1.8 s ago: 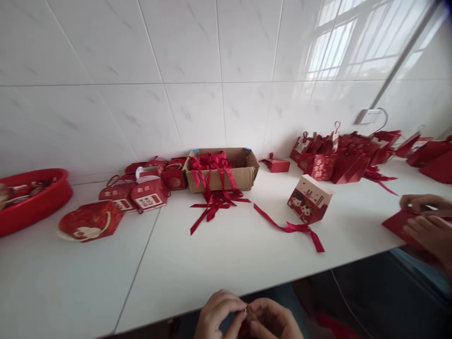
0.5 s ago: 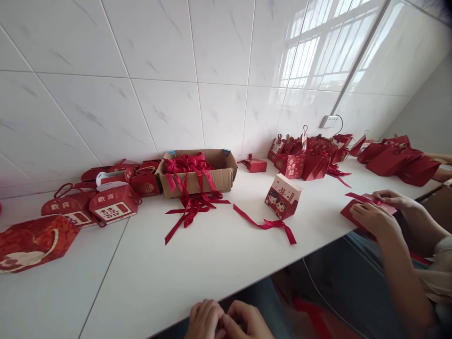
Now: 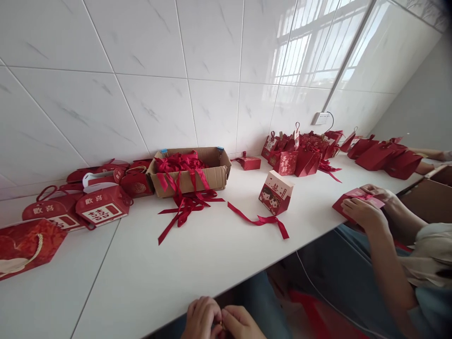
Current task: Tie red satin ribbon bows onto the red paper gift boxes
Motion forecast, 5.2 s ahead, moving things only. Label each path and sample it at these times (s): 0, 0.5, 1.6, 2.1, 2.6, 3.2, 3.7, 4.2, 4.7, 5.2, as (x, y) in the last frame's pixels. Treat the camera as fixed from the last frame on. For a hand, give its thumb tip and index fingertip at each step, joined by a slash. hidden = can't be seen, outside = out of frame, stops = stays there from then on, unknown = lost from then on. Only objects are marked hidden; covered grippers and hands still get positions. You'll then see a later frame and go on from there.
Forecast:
cartoon couple gift box: (275, 193) (275, 193) (275, 193) (275, 193) (275, 193) (275, 193) (275, 193) (276, 189) (227, 266) (220, 260)
tan handle strap: hidden hidden hidden hidden hidden outside (251, 319) (252, 293) (253, 268) (235, 269)
small gold fastener: hidden (223, 324) (221, 296) (223, 302) hidden hidden hidden hidden hidden hidden
right hand: (218, 309)/(219, 326) (224, 317)/(233, 331) (227, 300)/(222, 316) (227, 301)/(222, 310) (224, 311)/(225, 312) (232, 331)/(228, 327) (286, 203)/(285, 201) (288, 185)/(285, 184) (239, 239)/(235, 240) (229, 247)/(225, 247)

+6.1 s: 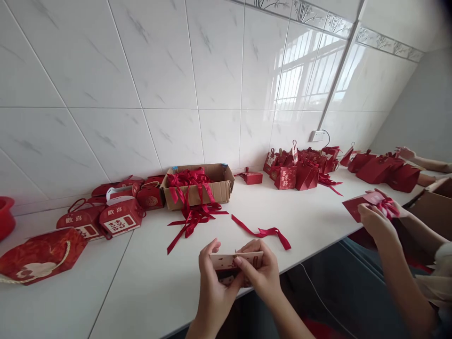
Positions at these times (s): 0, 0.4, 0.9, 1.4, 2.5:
cartoon couple gift box: (233, 266) (240, 274) (237, 311) (240, 302) (237, 291)
tan handle strap: (237, 273) (222, 267) (206, 300) (225, 317) (220, 331)
left hand: (235, 266)/(217, 243) (220, 270)/(219, 265) (189, 277)/(178, 269) (226, 299)/(232, 294) (227, 314)/(231, 315)
right hand: (237, 256)/(244, 256) (244, 260)/(251, 263) (239, 309)/(247, 301) (245, 306)/(251, 299) (238, 312)/(244, 310)

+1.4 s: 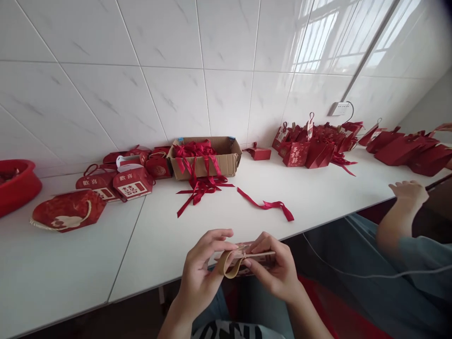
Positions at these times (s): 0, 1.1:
tan handle strap: (229, 268) (225, 278)
left hand: (230, 255)/(236, 251) (231, 266)/(235, 267)
right hand: (247, 261)/(254, 257) (240, 266)/(247, 264)

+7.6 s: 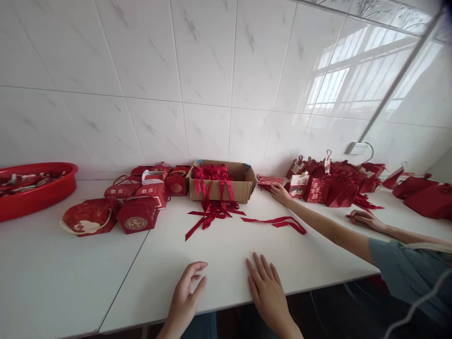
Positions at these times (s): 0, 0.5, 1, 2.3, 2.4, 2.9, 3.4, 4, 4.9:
red gift box with cord handles: (138, 215) (132, 217) (153, 211) (228, 244) (228, 244) (227, 246) (227, 246) (229, 249) (229, 251)
red satin ribbon: (277, 221) (277, 221) (277, 221) (277, 221) (277, 221) (280, 225) (286, 236) (277, 240) (276, 242)
left hand: (205, 275)/(207, 267) (148, 224)/(122, 219) (165, 223)/(130, 205) (213, 266)/(212, 256) (214, 265)/(212, 259) (209, 275)/(212, 279) (212, 258)/(213, 248) (227, 257)/(228, 252) (231, 261)/(233, 256)
right hand: (250, 278)/(246, 259) (250, 281)/(246, 261) (250, 279)/(246, 260) (252, 276)/(245, 258) (257, 266)/(250, 257) (250, 222)/(247, 217) (266, 237)/(264, 239) (257, 257)/(250, 253) (257, 257)/(250, 251)

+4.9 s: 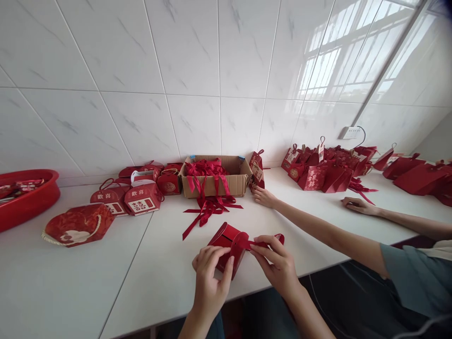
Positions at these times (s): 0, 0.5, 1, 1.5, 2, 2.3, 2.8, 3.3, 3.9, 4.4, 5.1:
red gift box with cord handles: (227, 248) (229, 248) (229, 248) (229, 252) (229, 253) (228, 253) (227, 257) (227, 261) (229, 263) (233, 257) (233, 257)
red satin ribbon: (274, 239) (276, 239) (279, 240) (279, 242) (279, 244) (250, 229) (246, 253) (241, 267) (237, 260) (233, 242) (233, 240)
left hand: (230, 258)/(231, 253) (228, 258)/(231, 251) (223, 259)/(231, 252) (220, 240)/(230, 236) (221, 225)/(228, 225) (218, 234)/(216, 219) (208, 241)/(206, 235) (209, 247)/(208, 242) (211, 236)/(212, 244) (192, 267)/(193, 284) (188, 238)/(191, 230)
right hand: (256, 252)/(248, 247) (257, 254)/(248, 251) (251, 250)/(242, 246) (242, 245)/(233, 242) (242, 238)/(238, 225) (254, 235)/(248, 235) (239, 227)/(240, 239) (227, 242)/(230, 255) (223, 241)/(221, 246) (260, 290)/(251, 290) (272, 250)/(264, 247)

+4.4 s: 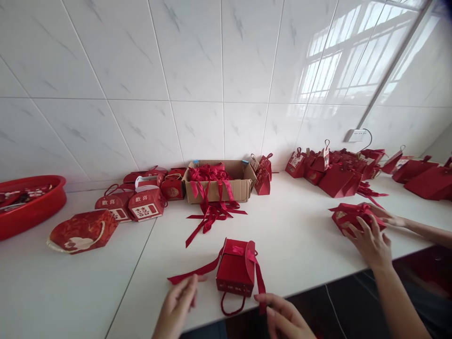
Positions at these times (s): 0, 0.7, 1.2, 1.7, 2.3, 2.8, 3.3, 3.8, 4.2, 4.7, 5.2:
red satin ribbon: (238, 250) (238, 248) (254, 246) (254, 249) (256, 248) (258, 241) (254, 223) (246, 220) (245, 218) (240, 218) (240, 249)
left hand: (196, 277)/(197, 295) (192, 246)/(195, 237) (182, 242)/(181, 250) (180, 231)/(183, 233) (211, 211)/(211, 224) (232, 199)/(232, 212) (251, 204)/(248, 217) (245, 205)/(251, 219) (245, 208)/(252, 219) (217, 230)/(220, 220) (191, 265)/(189, 267)
right hand: (268, 305)/(258, 304) (279, 260)/(271, 256) (293, 237)/(290, 237) (296, 227)/(293, 229) (278, 209)/(275, 209) (269, 204)/(263, 207) (255, 209)/(244, 206) (261, 215)/(244, 217) (262, 215)/(240, 212) (288, 210)/(273, 207) (305, 255)/(304, 245)

